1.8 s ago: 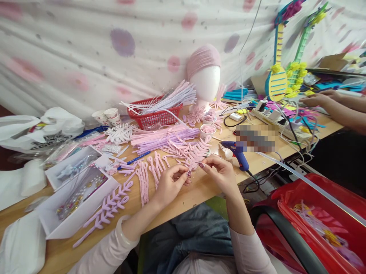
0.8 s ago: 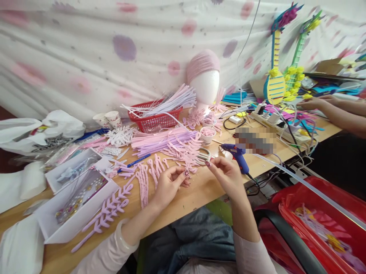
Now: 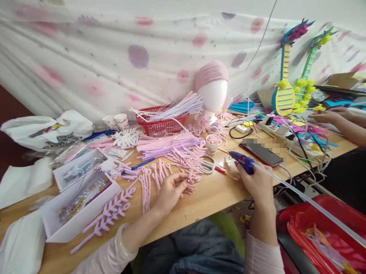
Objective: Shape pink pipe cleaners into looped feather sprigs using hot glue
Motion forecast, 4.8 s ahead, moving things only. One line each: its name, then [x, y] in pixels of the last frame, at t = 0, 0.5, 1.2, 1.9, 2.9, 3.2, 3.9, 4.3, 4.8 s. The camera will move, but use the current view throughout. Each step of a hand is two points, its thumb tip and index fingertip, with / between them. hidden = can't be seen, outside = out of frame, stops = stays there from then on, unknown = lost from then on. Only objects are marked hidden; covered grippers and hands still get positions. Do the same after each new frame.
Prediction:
blue hot glue gun: [245, 162] [229, 186] [221, 186] [222, 186] [244, 168] stops
pink pipe cleaner feather sprig: [194, 161] [189, 158] [191, 158] [191, 158] [177, 152] [177, 151] [180, 152] [179, 150] [187, 156]
left hand: [193, 180]/[189, 178] [192, 176]/[187, 179] [192, 177]/[188, 180] [192, 177]/[188, 180] [181, 172]/[178, 172] [180, 172]/[178, 173] [184, 173]/[181, 174] [185, 173]/[181, 174] [188, 176]/[184, 177]
right hand: [237, 164]/[239, 164] [214, 185]/[216, 192] [207, 186]/[214, 194] [208, 187]/[207, 188] [226, 184]/[233, 191] [193, 183]/[190, 186] [189, 181]/[189, 180] [191, 185]/[197, 183] [189, 184]/[187, 191]

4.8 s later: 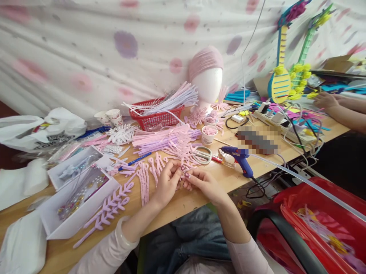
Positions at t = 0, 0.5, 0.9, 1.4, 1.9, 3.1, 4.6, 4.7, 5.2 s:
pink pipe cleaner feather sprig: [182, 148] [176, 143] [177, 142] [186, 152] [193, 155] stops
short bent pink pipe cleaner piece: [184, 174] [182, 174] [183, 174] [189, 168] [192, 169] hidden hidden hidden hidden
left hand: [184, 167]/[181, 169] [181, 164]/[177, 166] [181, 164]/[177, 168] [186, 172]/[182, 173] [190, 176]/[187, 177] stops
right hand: [185, 175]/[185, 182] [187, 176]/[188, 184] [188, 174]/[191, 181] [204, 169]/[203, 170] [201, 168]/[198, 169] [199, 169]/[200, 169] [198, 168]/[199, 171] [198, 168]/[199, 171] [213, 160]/[205, 163]

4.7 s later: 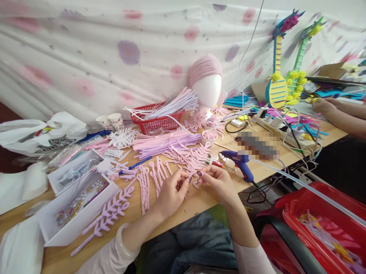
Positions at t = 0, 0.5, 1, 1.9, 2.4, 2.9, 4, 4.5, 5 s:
pink pipe cleaner feather sprig: [198, 160] [196, 159] [199, 160] [199, 160] [200, 160] [198, 159] [189, 154] [190, 156] [189, 153]
left hand: [189, 180]/[189, 182] [188, 179]/[188, 181] [189, 181]/[189, 182] [190, 181]/[189, 183] [190, 181]/[189, 183] [190, 180]/[189, 182] [187, 175]/[184, 177] stops
right hand: [199, 172]/[200, 175] [213, 164]/[206, 168] [236, 160]/[215, 152] [233, 160]/[212, 159] [232, 161]/[211, 164] [227, 162]/[207, 167] [241, 169]/[253, 178] [235, 160]/[236, 160] unknown

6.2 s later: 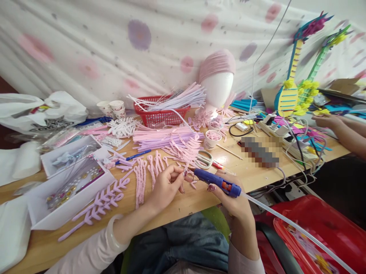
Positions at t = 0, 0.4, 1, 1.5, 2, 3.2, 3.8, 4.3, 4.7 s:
blue hot glue gun: [218, 182] [253, 167] [243, 164] stops
pink pipe cleaner feather sprig: [191, 150] [186, 150] [186, 152] [185, 148] [180, 145] [177, 143] [178, 143] [181, 143] [186, 148]
left hand: [185, 173]/[182, 176] [181, 171]/[179, 173] [182, 171]/[179, 174] [182, 171]/[177, 174] [178, 167]/[175, 168] [173, 165]/[172, 167] [175, 165]/[173, 167] [177, 165]/[176, 166] [179, 164]/[178, 166]
right hand: [208, 184]/[210, 192] [242, 164]/[241, 175] [240, 173]/[249, 181] [233, 177]/[234, 187] [213, 174]/[214, 179] [200, 173]/[196, 175] [201, 175]/[200, 177] [200, 173]/[202, 180] [195, 176]/[195, 181]

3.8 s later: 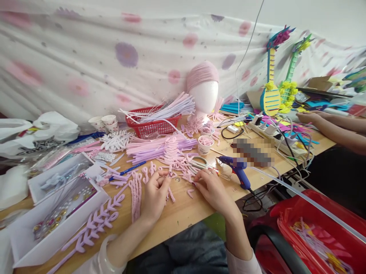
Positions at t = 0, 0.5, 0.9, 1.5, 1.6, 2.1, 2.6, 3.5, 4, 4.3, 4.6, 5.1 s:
pink pipe cleaner feather sprig: [171, 152] [174, 153] [178, 157] [185, 165] [184, 165] [177, 160] [180, 156] [191, 165] [192, 166] [186, 160] [189, 160] [190, 162]
short bent pink pipe cleaner piece: [193, 182] [193, 182] [186, 182] [177, 194] [176, 192] [172, 187] [182, 179] [186, 179] hidden hidden hidden hidden
left hand: [169, 175]/[168, 178] [171, 175]/[171, 176] [173, 174]/[173, 176] [174, 176]/[174, 179] [172, 175]/[172, 179] [165, 173]/[165, 177] [171, 175]/[170, 176] [178, 181]/[177, 183] [178, 181]/[178, 183] [176, 177]/[174, 179] [177, 179]/[175, 180] [177, 180]/[176, 182]
right hand: [197, 182]/[196, 184] [195, 181]/[198, 188] [189, 185]/[191, 190] [181, 196]/[183, 200] [180, 195]/[182, 199] [179, 189]/[180, 192] [190, 183]/[190, 184] [195, 179]/[191, 178] [196, 179]/[192, 179] [189, 177]/[190, 181] [186, 175]/[185, 176] [186, 175]/[186, 179]

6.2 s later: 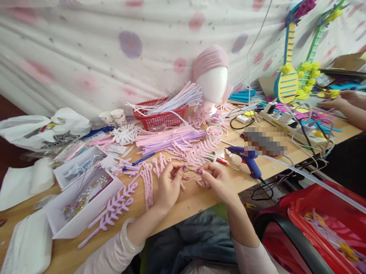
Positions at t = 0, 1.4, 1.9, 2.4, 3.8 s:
pink pipe cleaner feather sprig: [200, 155] [207, 166] stops
left hand: [185, 167]/[183, 169] [194, 175]/[192, 161] [196, 178]/[192, 160] [197, 179]/[192, 160] [188, 172]/[185, 162]

